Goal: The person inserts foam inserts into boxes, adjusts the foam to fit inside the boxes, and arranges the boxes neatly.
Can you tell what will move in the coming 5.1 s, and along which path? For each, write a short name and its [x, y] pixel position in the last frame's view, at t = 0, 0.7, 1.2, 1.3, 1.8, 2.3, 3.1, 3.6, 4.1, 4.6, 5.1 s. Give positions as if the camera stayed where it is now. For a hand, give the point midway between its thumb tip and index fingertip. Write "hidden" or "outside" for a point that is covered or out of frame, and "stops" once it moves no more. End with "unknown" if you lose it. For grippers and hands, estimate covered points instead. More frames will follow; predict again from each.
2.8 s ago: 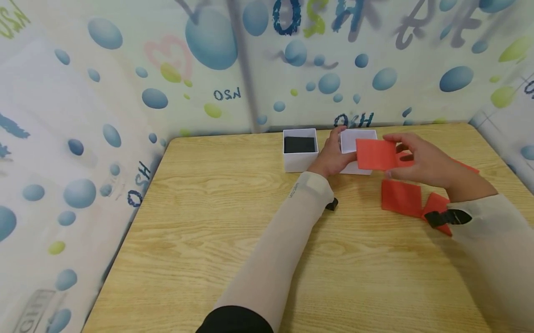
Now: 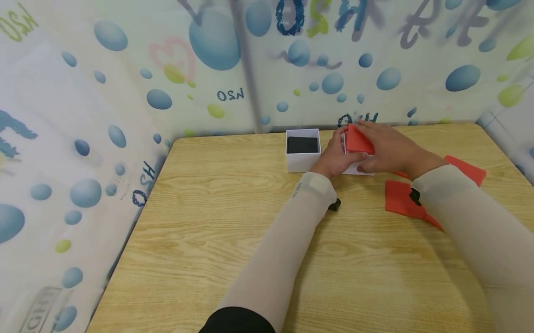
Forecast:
right hand: [352, 146] [352, 152] [352, 156] [352, 155] [350, 161] [349, 161] [344, 159] [356, 147] [384, 153] [409, 171] [415, 190]

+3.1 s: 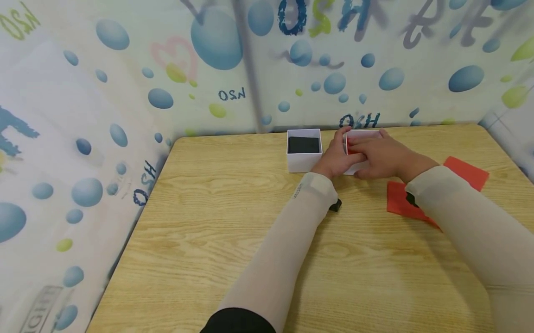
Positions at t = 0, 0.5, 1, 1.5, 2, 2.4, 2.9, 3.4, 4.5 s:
red foam insert: [401, 200] [401, 200] [401, 200] [401, 200] [401, 200] [401, 200] [408, 200] [403, 198] [405, 188]
right hand: [346, 160] [358, 148] [386, 154] [411, 172] [417, 191] [414, 202] [413, 204] [409, 202] [413, 189]

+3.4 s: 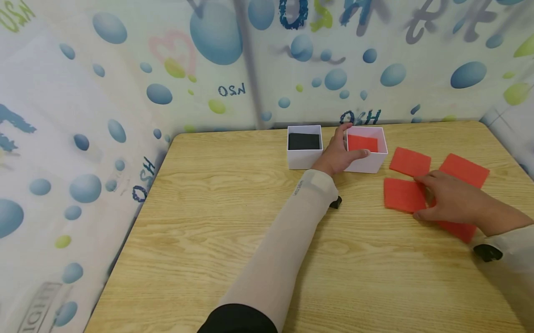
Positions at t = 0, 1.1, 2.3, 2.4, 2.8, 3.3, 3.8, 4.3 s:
red foam insert: [405, 195] [406, 185] [411, 170] [412, 168] [413, 155] [397, 140] [379, 134] [367, 137]
right hand: [410, 199] [414, 187] [420, 168] [422, 167] [424, 153] [409, 137] [388, 131] [376, 133]

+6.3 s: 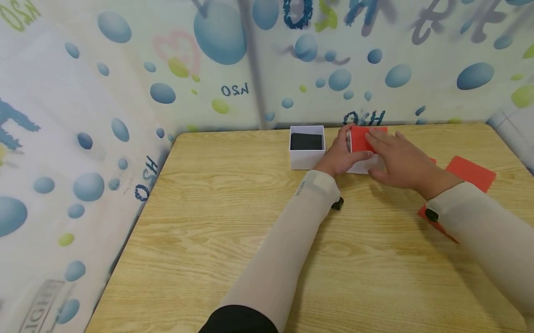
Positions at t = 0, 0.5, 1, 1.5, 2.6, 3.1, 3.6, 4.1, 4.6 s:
right hand: [364, 156] [361, 149] [362, 155] [362, 158] [367, 161] [364, 154] [392, 156] [432, 170] [455, 198]

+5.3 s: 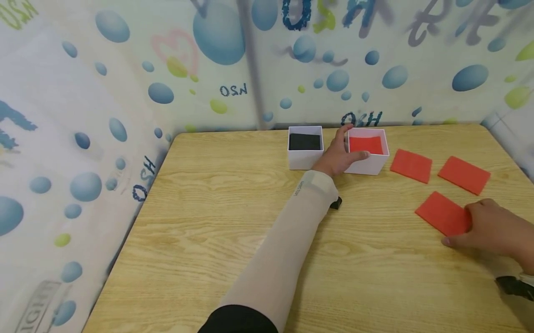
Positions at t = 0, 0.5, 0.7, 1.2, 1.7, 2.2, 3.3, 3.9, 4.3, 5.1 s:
red foam insert: [444, 216] [444, 214] [443, 214] [448, 209] [446, 201] [447, 186] [419, 154] [390, 144] [375, 139] [368, 139]

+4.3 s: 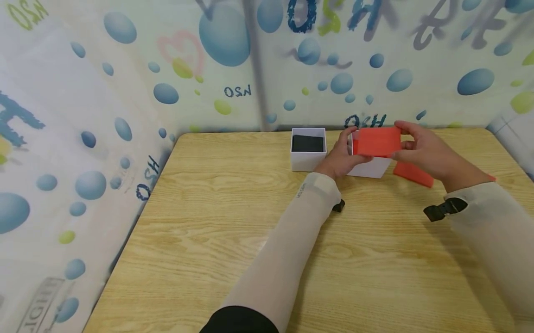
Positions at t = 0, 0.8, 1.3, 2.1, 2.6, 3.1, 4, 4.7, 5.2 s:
red foam insert: [380, 142] [372, 142] [372, 142] [369, 140] stops
right hand: [387, 136] [380, 137] [380, 137] [366, 160] [363, 162] unknown

